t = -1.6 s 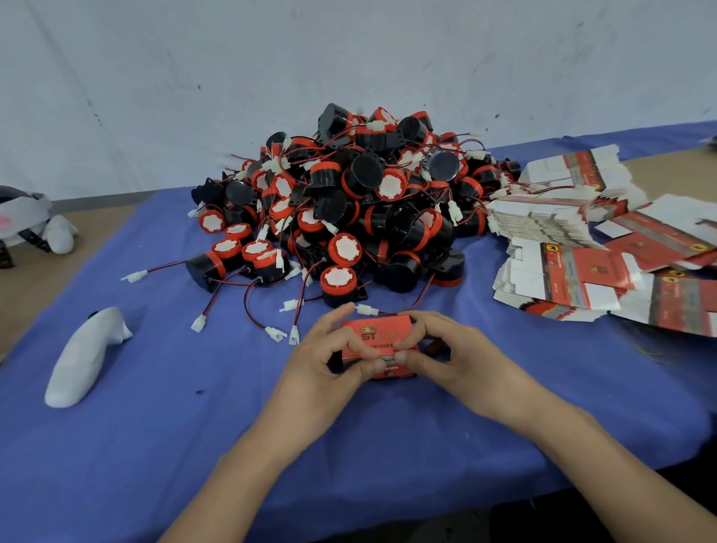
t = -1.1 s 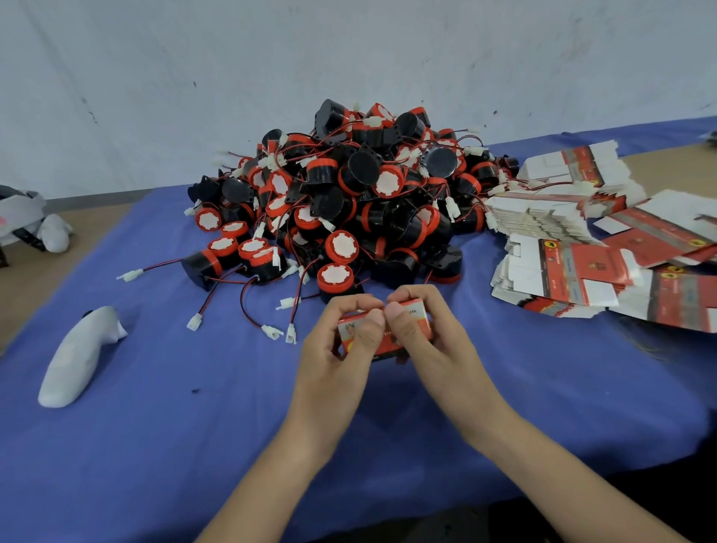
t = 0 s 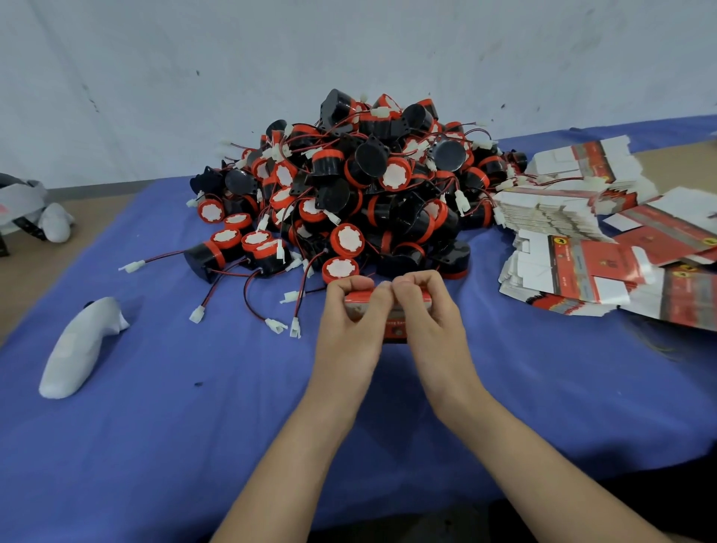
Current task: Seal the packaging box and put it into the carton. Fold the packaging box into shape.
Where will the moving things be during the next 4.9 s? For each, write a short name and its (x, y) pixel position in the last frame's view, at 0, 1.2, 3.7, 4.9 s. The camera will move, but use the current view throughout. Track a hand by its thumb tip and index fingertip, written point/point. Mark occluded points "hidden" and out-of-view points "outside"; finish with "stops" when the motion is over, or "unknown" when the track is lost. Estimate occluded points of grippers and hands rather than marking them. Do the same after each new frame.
left hand: (388, 282)/(379, 279) (367, 286)/(379, 283) (360, 217)/(378, 232) (402, 277)/(431, 286)
right hand: (394, 282)/(389, 296) (413, 291)/(392, 287) (455, 244)/(448, 218) (549, 302)/(536, 254)

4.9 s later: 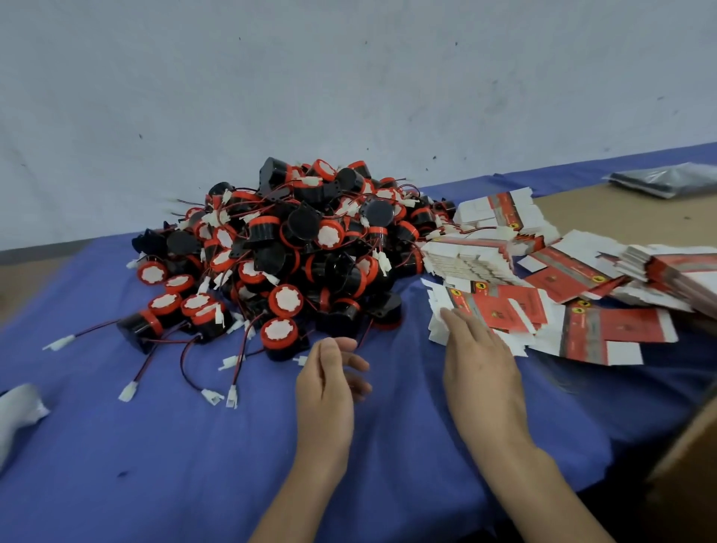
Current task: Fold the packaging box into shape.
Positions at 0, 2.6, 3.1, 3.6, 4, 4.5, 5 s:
red packaging box: (484, 315) (355, 365) (341, 359) (328, 353) (325, 350) (337, 350) (335, 359)
left hand: (328, 341)/(356, 347) (297, 320)/(336, 323) unknown
right hand: (463, 351)/(449, 307) (375, 303)/(330, 327) unknown

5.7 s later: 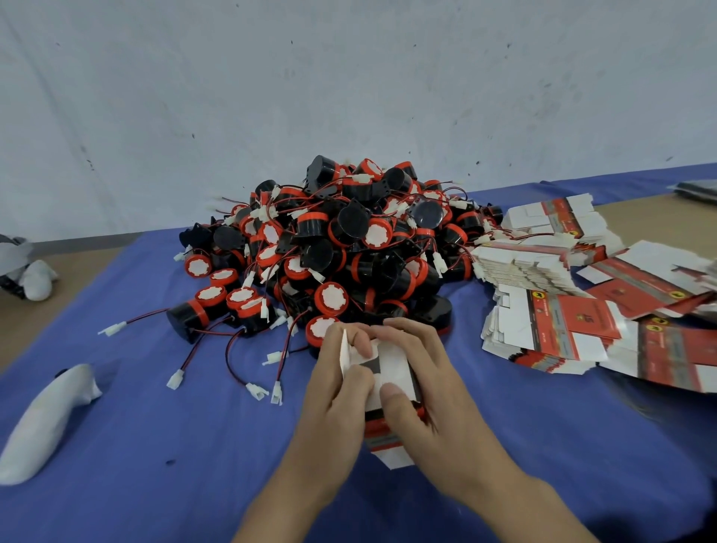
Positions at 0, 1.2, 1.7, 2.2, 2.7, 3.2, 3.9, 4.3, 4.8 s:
red packaging box: (384, 397) (393, 386) (397, 394) (399, 376) (382, 364) (382, 362) (390, 365) (399, 361) (399, 363)
left hand: (370, 382)/(376, 357) (398, 359)/(389, 341) (404, 372)/(407, 339) (377, 344)/(409, 345) (376, 334)/(396, 327) (385, 336)/(400, 339) (329, 324)/(354, 327) (340, 342)/(316, 314) (295, 293)/(273, 278)
right hand: (382, 380)/(365, 328) (356, 420)/(374, 314) (361, 423)/(374, 329) (384, 391)/(393, 307) (397, 366)/(392, 304) (401, 358)/(410, 294) (411, 359)/(402, 322) (414, 360)/(421, 305) (449, 322)/(449, 275)

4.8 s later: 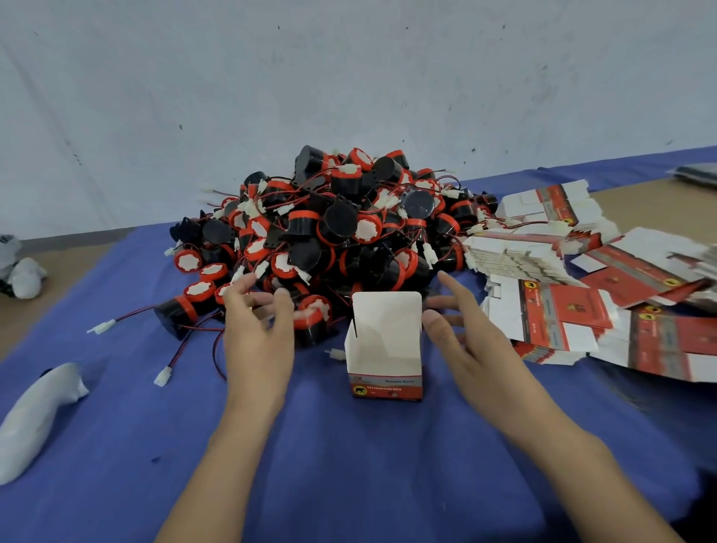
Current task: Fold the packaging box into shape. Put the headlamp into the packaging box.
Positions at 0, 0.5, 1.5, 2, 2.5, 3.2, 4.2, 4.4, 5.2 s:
black and red wired headlamp: (308, 326) (297, 333) (185, 268) (390, 297) (394, 331) (398, 324) (381, 298) (386, 299) (419, 324)
left hand: (278, 288)/(257, 274) (313, 334)/(291, 311) (214, 267)/(147, 235) (380, 327)/(363, 264) (339, 328)/(354, 293) (351, 329)/(357, 329) (376, 322)/(384, 333) (384, 331)/(390, 336) (387, 351)/(376, 329)
right hand: (433, 316)/(436, 267) (410, 327)/(420, 275) (412, 318)/(418, 259) (360, 334)/(363, 270) (386, 343)/(391, 290) (386, 353)/(383, 298) (390, 309)/(396, 269) (418, 285)/(396, 270) (446, 274)/(380, 294)

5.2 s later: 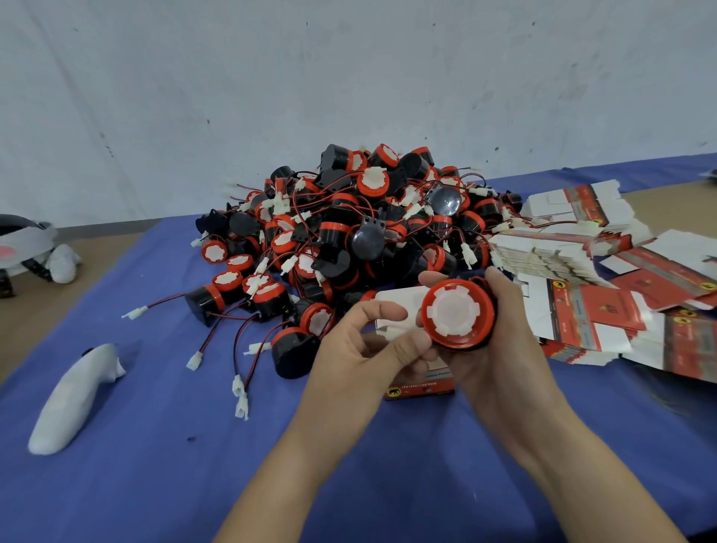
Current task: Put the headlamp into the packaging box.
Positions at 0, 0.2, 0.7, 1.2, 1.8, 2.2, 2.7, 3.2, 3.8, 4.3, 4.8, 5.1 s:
red packaging box: (414, 358) (414, 358) (414, 358) (414, 358) (414, 358) (402, 366) (390, 366) stops
black and red wired headlamp: (458, 315) (455, 313) (426, 329) (430, 315) (377, 303) (390, 322) (396, 351) (389, 362) stops
left hand: (426, 340)/(412, 319) (411, 324)/(415, 301) (394, 315)/(425, 303) (405, 316)/(438, 311) (353, 299)/(374, 301) (368, 309)/(391, 320) (391, 339)/(385, 338) (379, 346)/(364, 338) (356, 347)/(360, 319) (364, 324)/(360, 325) (363, 335)/(359, 340) (352, 346)/(361, 350)
right hand: (483, 267)/(418, 285) (488, 267)/(422, 280) (459, 293)/(407, 297) (465, 294)/(420, 271) (474, 301)/(468, 259) (404, 385)/(416, 309) (397, 386)/(403, 321) (390, 374)/(396, 331) (391, 360)/(394, 357) (392, 360)/(396, 358) stops

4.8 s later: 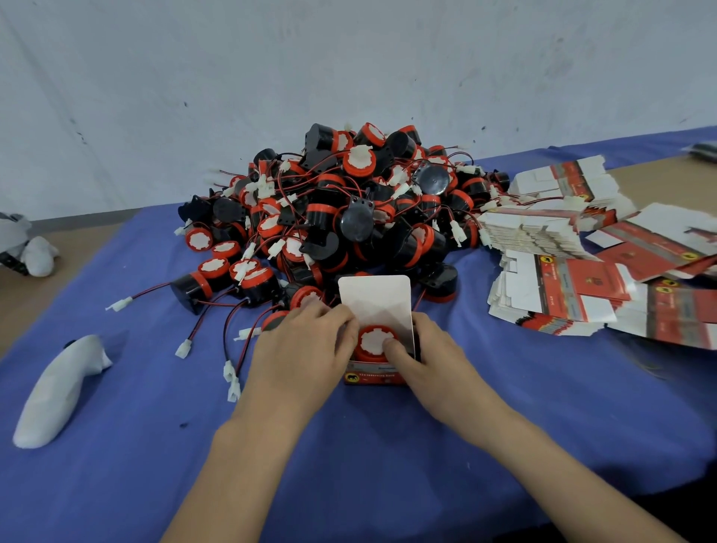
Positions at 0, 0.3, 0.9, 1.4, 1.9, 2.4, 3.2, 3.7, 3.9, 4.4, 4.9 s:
left hand: (354, 314)/(350, 320) (343, 326)/(352, 330) (348, 326)/(352, 334) (349, 331)/(363, 328) (340, 307)/(343, 315) (350, 316)/(361, 319) (343, 327)/(345, 341) (342, 330)/(339, 353) (343, 330)/(348, 335) (332, 306)/(349, 293) (361, 331)/(369, 313)
right hand: (384, 336)/(387, 337) (388, 336)/(390, 339) (390, 336)/(388, 334) (374, 339)/(383, 327) (375, 339)/(386, 329) (376, 338)/(387, 327) (378, 336)/(386, 329) (378, 336)/(380, 329) (377, 336)/(375, 323) (385, 324)/(375, 301) (396, 325)/(380, 315)

